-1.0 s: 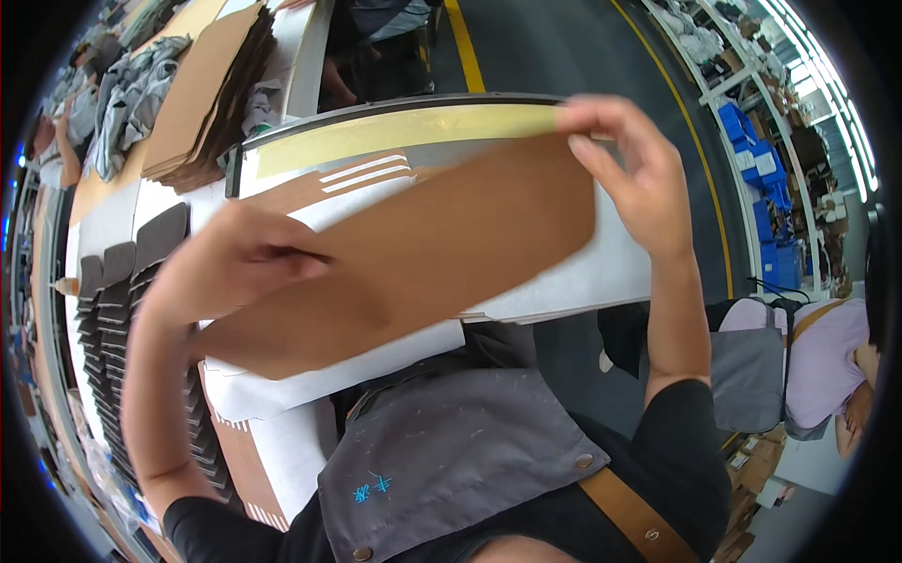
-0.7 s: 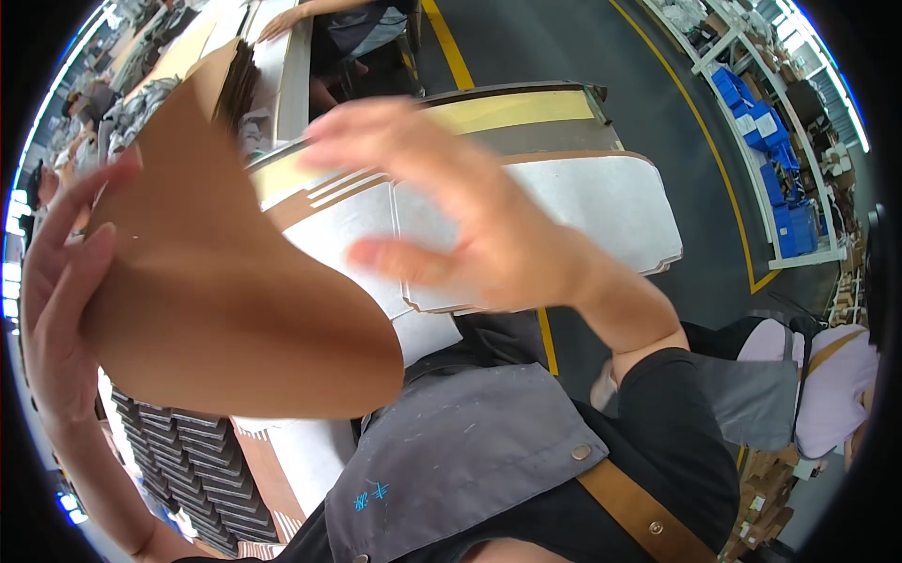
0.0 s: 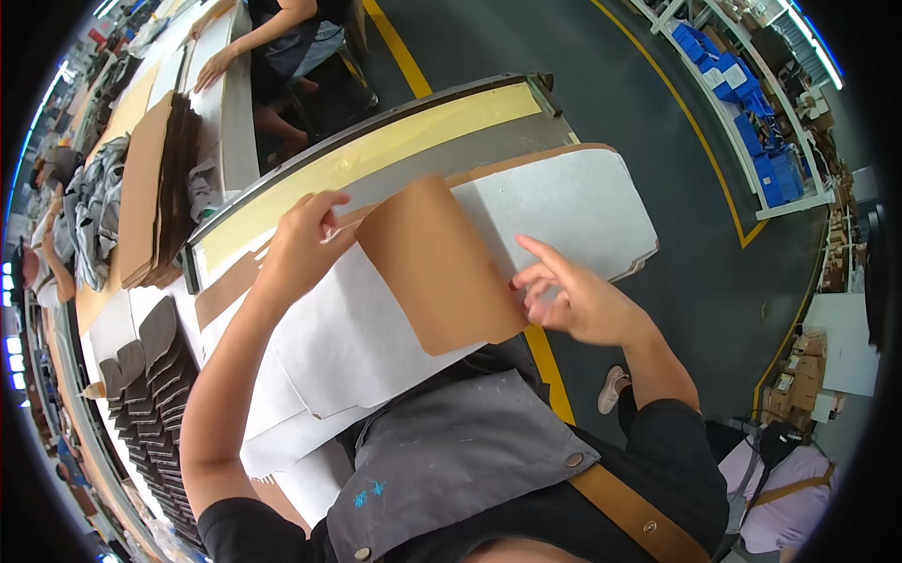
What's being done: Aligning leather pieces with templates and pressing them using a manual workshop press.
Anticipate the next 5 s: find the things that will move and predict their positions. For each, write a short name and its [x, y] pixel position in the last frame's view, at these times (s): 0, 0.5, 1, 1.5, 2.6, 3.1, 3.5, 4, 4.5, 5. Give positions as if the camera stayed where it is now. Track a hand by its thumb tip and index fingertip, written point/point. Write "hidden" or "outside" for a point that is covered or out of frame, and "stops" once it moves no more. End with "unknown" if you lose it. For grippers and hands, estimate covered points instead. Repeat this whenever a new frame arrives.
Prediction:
brown leather piece with white backing: [409, 289] [436, 282] [433, 286] [506, 255] [499, 251] [478, 295] stops
brown leather piece with white backing: [268, 394] [268, 394] [268, 394] [268, 394] [268, 394] [268, 394] [277, 351] [294, 393] [345, 233] [352, 226]
left hand: [361, 235]/[348, 212] [340, 284]/[331, 237] [287, 313]/[271, 295] [341, 236]/[334, 230] [298, 273]/[285, 250] [309, 264]/[298, 248] [305, 259]/[296, 249] [180, 372]/[174, 350] [253, 232]/[245, 218] [347, 239]/[322, 195]
right hand: [526, 306]/[511, 247] [545, 279]/[567, 204] [575, 184]/[571, 196] [663, 176]/[661, 186] [591, 161]/[590, 148] [345, 248]/[336, 228] [337, 243]/[340, 226] [191, 331]/[188, 307] [490, 103]/[494, 100] [417, 192]/[401, 163]

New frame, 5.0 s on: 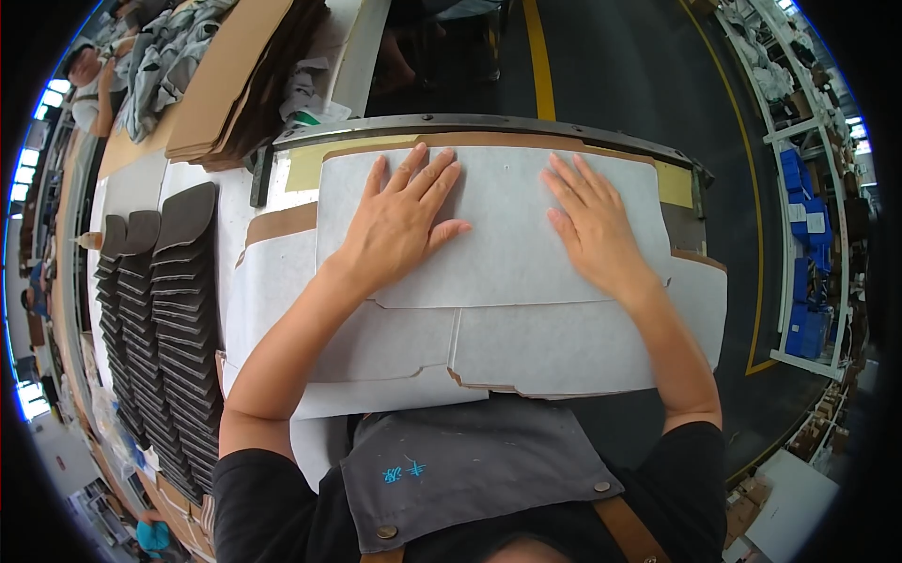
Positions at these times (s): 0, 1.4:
right hand: [552, 215]/[548, 178] [564, 216]/[566, 173]

